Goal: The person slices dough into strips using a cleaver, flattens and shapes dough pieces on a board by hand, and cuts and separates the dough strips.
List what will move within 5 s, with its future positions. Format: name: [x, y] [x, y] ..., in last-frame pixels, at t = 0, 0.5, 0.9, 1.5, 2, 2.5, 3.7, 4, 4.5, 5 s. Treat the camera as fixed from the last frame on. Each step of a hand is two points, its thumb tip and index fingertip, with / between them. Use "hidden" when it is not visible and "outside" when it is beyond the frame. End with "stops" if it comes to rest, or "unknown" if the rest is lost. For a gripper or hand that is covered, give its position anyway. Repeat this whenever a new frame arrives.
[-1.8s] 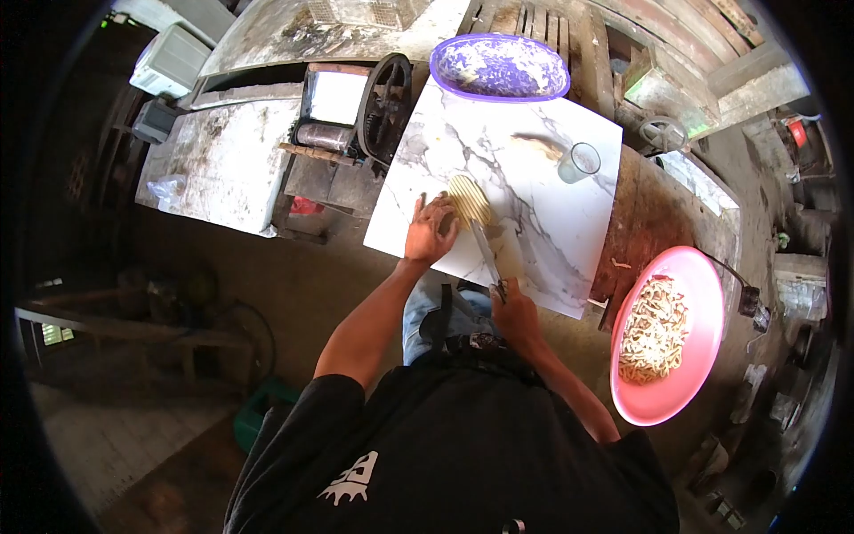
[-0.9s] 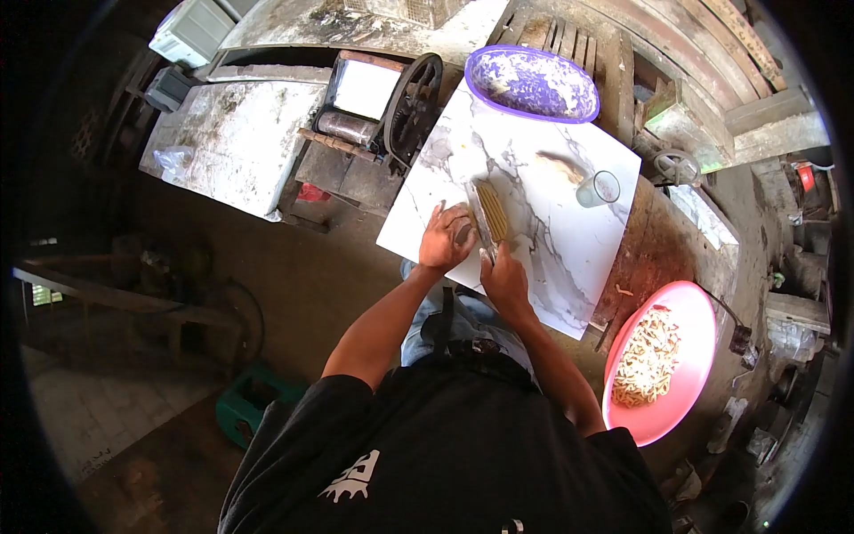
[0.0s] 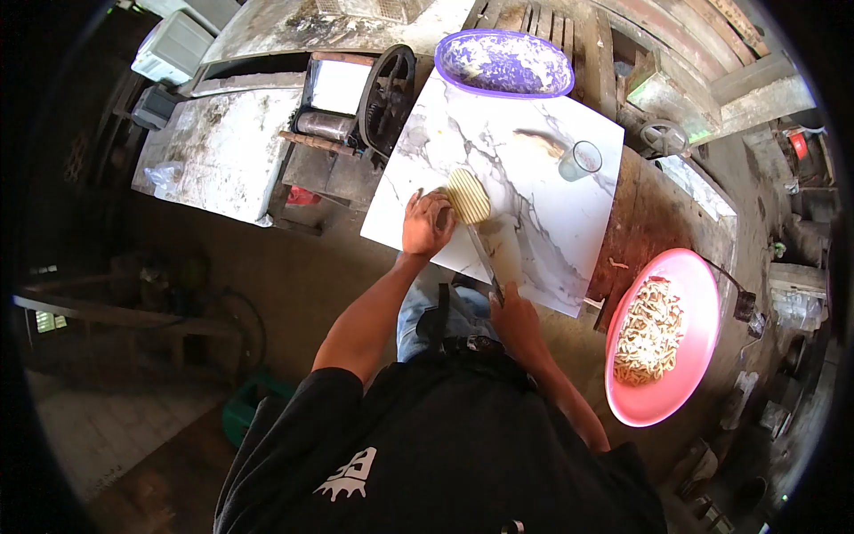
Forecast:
metal cleaver: [483, 256] [474, 241] [464, 215] [459, 209] [468, 226] [520, 273] [541, 226] stops
thin dough strip: hidden hidden hidden hidden hidden hidden [440, 235] [488, 229] [590, 277] hidden
left hand: [450, 213]/[448, 204] [442, 208]/[439, 200] [448, 212]/[446, 202] [450, 213]/[446, 202] [442, 210]/[441, 201] [452, 206]/[445, 190] [423, 218]/[430, 221] [480, 222]/[492, 223] [479, 190]/[475, 177] [476, 178]/[473, 174]
right hand: [491, 298]/[506, 289] [481, 278]/[493, 275] [469, 247]/[482, 245] [466, 240]/[479, 238] [477, 265]/[491, 257] [532, 308]/[548, 307] [553, 245]/[571, 238] [493, 241]/[496, 228] [603, 275]/[601, 263] [654, 325]/[665, 326]

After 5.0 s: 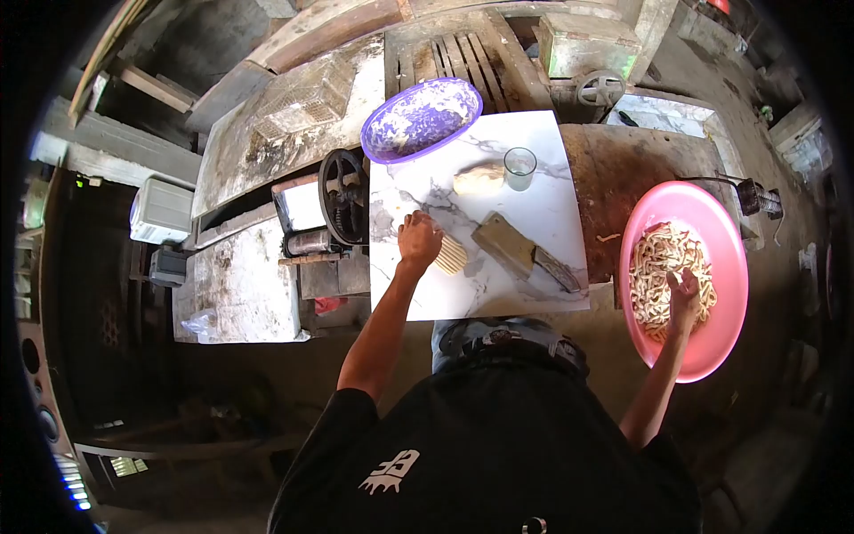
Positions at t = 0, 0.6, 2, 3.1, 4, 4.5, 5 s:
thin dough strip: hidden hidden hidden hidden hidden [458, 272] [553, 264]
left hand: [441, 232]/[437, 230] [533, 275]/[530, 269] [429, 258]/[423, 259] [477, 263]/[475, 259] [422, 254]/[419, 254] [458, 269]/[458, 266] [434, 248]/[429, 243]
right hand: [669, 274]/[683, 267] [536, 286]/[532, 270] [639, 258]/[644, 247] [597, 281]/[592, 269] [541, 222]/[541, 203] [473, 280]/[460, 259] [555, 261]/[547, 253]

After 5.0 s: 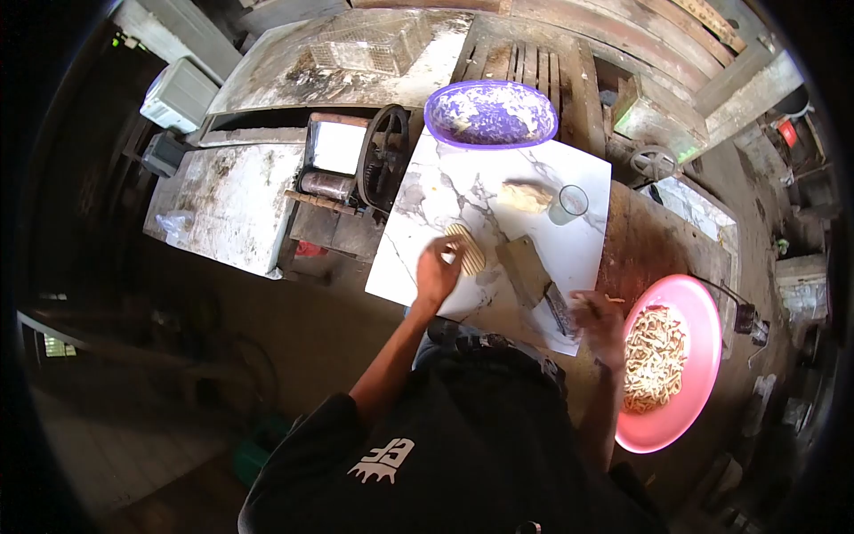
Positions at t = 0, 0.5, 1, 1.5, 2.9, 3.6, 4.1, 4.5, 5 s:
thin dough strip: hidden hidden hidden hidden [458, 249] [594, 342] hidden hidden hidden
thin dough strip: hidden hidden hidden hidden hidden hidden hidden [473, 260] [529, 298]
left hand: [464, 247]/[460, 239] [451, 242]/[445, 235] [455, 243]/[449, 243] [515, 287]/[514, 282] [460, 243]/[459, 246] [475, 256]/[472, 249] [451, 234]/[445, 229] [484, 259]/[483, 254] [533, 303]/[531, 296]
right hand: [577, 308]/[572, 297] [658, 331]/[667, 322] [578, 292]/[584, 271] [509, 302]/[507, 277] [552, 317]/[564, 291] [603, 340]/[602, 329] [650, 343]/[665, 338] [581, 318]/[594, 299] [527, 315]/[533, 287]

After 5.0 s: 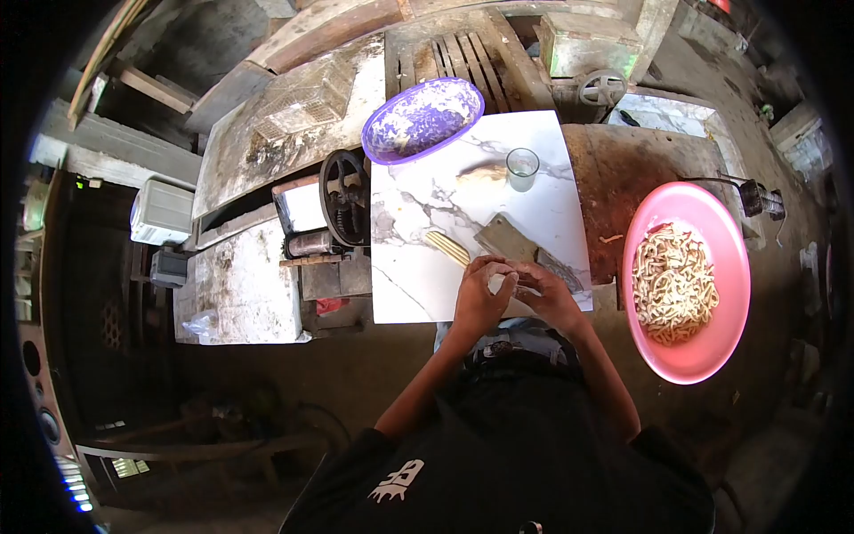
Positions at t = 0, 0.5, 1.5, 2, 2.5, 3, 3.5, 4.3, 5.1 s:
thin dough strip: [508, 274] [607, 273] hidden hidden hidden hidden hidden hidden hidden
thin dough strip: hidden hidden [624, 275] [607, 290] [583, 298] hidden hidden hidden hidden
thin dough strip: hidden hidden hidden hidden hidden hidden hidden [447, 270] [653, 291]
left hand: [513, 277]/[510, 271] [431, 241]/[421, 234] [435, 243]/[433, 246] [511, 272]/[511, 266] [488, 258]/[487, 246] [433, 241]/[425, 236] [431, 240]/[425, 240] [460, 261]/[455, 255] [435, 238]/[429, 237]
right hand: [513, 290]/[509, 261] [635, 262]/[629, 249] [625, 262]/[627, 253] [617, 280]/[618, 258] [607, 289]/[602, 273] [670, 280]/[669, 268] [652, 279]/[650, 265] [535, 296]/[527, 281] [653, 293]/[654, 277]

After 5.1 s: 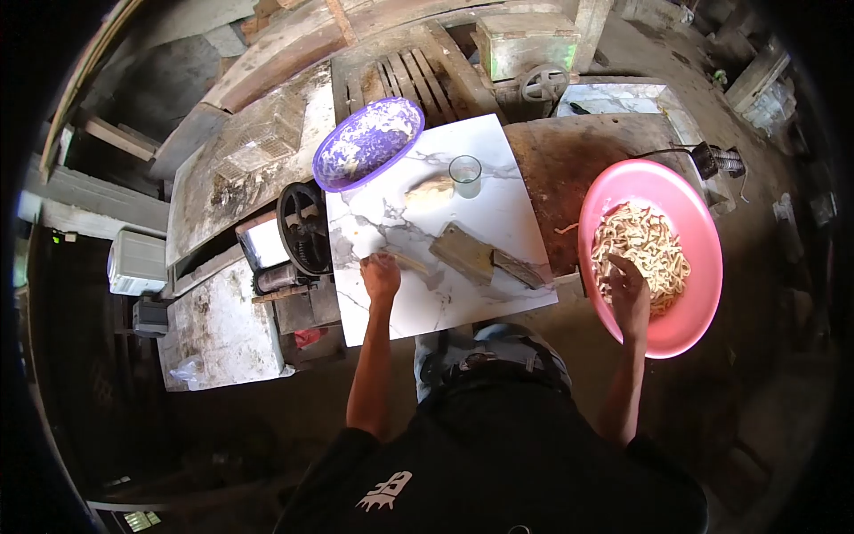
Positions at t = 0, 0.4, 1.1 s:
thin dough strip: hidden [454, 296] [596, 258]
left hand: [393, 256]/[387, 256] [456, 296]/[451, 292] [399, 252]/[387, 244]
right hand: [614, 273]/[613, 257] [477, 303]/[469, 286] [590, 249]/[584, 238]

